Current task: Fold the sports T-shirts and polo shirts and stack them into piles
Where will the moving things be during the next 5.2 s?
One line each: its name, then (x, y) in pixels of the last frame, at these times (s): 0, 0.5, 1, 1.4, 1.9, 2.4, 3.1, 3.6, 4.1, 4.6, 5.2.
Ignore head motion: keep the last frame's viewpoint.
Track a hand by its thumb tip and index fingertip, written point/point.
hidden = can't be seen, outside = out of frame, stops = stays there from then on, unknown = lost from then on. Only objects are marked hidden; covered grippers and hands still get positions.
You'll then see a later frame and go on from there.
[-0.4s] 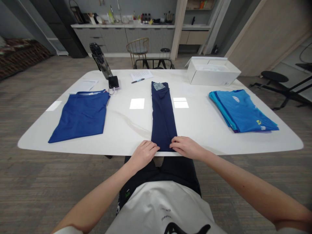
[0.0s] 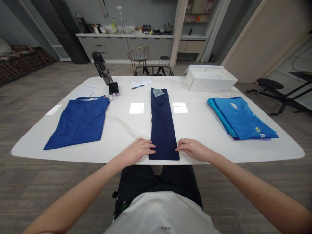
navy sports T-shirt: (163, 125) (163, 128) (162, 125) (162, 106) (161, 104) (161, 107) (160, 105) (159, 101) (159, 102) (159, 111) (162, 132)
left hand: (145, 152)/(156, 153) (154, 156)/(157, 157) (155, 147)/(159, 149) (158, 94)/(160, 96) (158, 89)/(156, 90) (154, 90)/(154, 90) (158, 97)/(159, 95) (159, 106)/(159, 102) (157, 117)/(159, 111) (152, 125)/(153, 126) (156, 114)/(151, 109)
right hand: (181, 148)/(175, 153) (180, 153)/(179, 156) (179, 147)/(176, 150) (173, 95)/(166, 99) (163, 89)/(164, 88) (163, 91)/(164, 90) (162, 97)/(160, 95) (162, 106)/(161, 101) (164, 117)/(162, 112) (173, 125)/(168, 127) (167, 115)/(169, 111)

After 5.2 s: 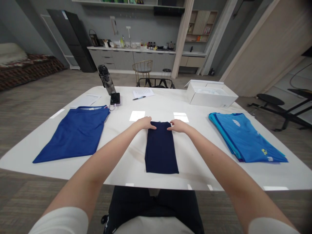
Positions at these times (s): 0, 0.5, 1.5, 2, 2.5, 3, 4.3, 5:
navy sports T-shirt: (161, 148) (162, 146) outside outside (262, 136) (268, 133) hidden (233, 128)
royal blue polo shirt with striped trim: (76, 133) (76, 133) (76, 133) hidden hidden hidden (80, 134) (129, 126)
left hand: (156, 128)/(151, 122) (156, 127)/(154, 124) (304, 136)/(293, 130) (298, 124)/(286, 118) (233, 121)/(227, 113) (251, 139)/(251, 129) (89, 126)/(88, 125) (171, 141)/(174, 143)
right hand: (168, 129)/(170, 124) (168, 127)/(171, 128) outside outside (251, 121)/(248, 119) (254, 133)/(251, 128) (108, 135)/(107, 137) (152, 125)/(152, 125)

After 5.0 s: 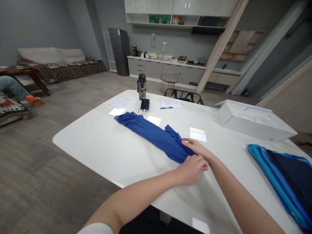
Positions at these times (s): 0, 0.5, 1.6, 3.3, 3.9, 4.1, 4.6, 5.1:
royal blue polo shirt with striped trim: (157, 135) (201, 160) (222, 173) (205, 158) (203, 152) (201, 152) (198, 137) (198, 133)
left hand: (206, 169)/(209, 172) (182, 146)/(180, 145) (184, 132)/(185, 132) (129, 126)/(128, 124) (166, 126)/(165, 121) (171, 128)/(172, 123) (182, 115)/(179, 116) (186, 117)/(189, 116)
right hand: (182, 142)/(180, 141) (229, 181)/(234, 183) (192, 143)/(190, 137) (222, 141)/(220, 141) (205, 134)/(206, 131) (193, 131)/(195, 124) (198, 120)/(197, 121) (195, 117)/(195, 118)

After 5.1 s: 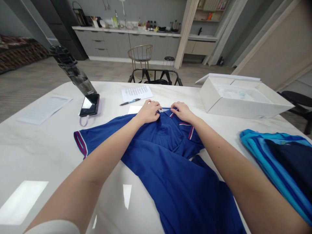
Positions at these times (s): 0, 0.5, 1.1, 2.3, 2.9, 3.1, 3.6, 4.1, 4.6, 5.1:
royal blue polo shirt with striped trim: (171, 166) (172, 163) (173, 158) (173, 224) (161, 218) outside outside outside outside (158, 202)
left hand: (157, 114)/(162, 110) (155, 111)/(159, 105) (164, 142)/(170, 129) outside outside outside outside outside outside (106, 155)/(111, 147)
right hand: (171, 110)/(171, 110) (173, 109)/(174, 105) (219, 136)/(215, 130) outside outside outside outside outside outside (219, 159)/(219, 152)

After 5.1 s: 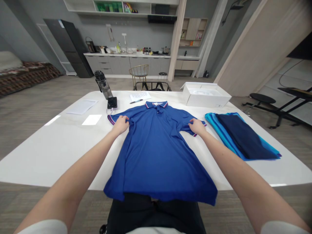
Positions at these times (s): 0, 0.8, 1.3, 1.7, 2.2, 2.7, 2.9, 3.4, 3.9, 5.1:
royal blue polo shirt with striped trim: (157, 148) (156, 144) (158, 137) (158, 134) (159, 131) (158, 131) (161, 135) (161, 145) (160, 143) (162, 142)
left hand: (128, 122)/(130, 120) (128, 112)/(129, 109) (138, 104)/(137, 104) (147, 101)/(148, 99) (152, 97)/(152, 98) (158, 105)/(159, 103) (157, 107)/(156, 104) (146, 115)/(145, 111) (150, 132)/(148, 125) (145, 171)/(144, 155)
right hand: (189, 124)/(190, 122) (183, 111)/(185, 109) (177, 104)/(178, 105) (168, 100)/(167, 98) (162, 97)/(161, 96) (163, 101)/(163, 99) (172, 105)/(176, 105) (177, 111)/(178, 108) (170, 127)/(173, 122) (187, 146)/(186, 137)

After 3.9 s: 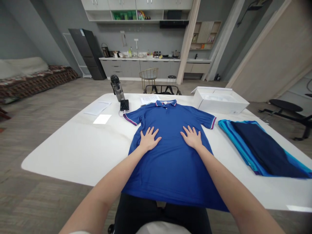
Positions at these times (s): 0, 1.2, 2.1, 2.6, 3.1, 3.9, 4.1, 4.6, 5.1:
royal blue polo shirt with striped trim: (170, 148) (172, 148) (172, 150) (171, 150) (171, 153) (171, 153) (171, 153) (171, 154) (173, 155)
left hand: (160, 137)/(158, 130) (156, 177)/(155, 160) (162, 186)/(159, 168) (140, 188)/(137, 172) (136, 198)/(137, 199) (138, 200)/(137, 197) (139, 199)/(137, 198) (144, 206)/(141, 207) (122, 190)/(130, 192)
right hand: (181, 132)/(183, 127) (199, 154)/(198, 144) (189, 184)/(187, 167) (214, 185)/(213, 170) (215, 200)/(215, 199) (215, 198)/(216, 200) (215, 198)/(216, 200) (220, 202)/(222, 206) (242, 203)/(233, 200)

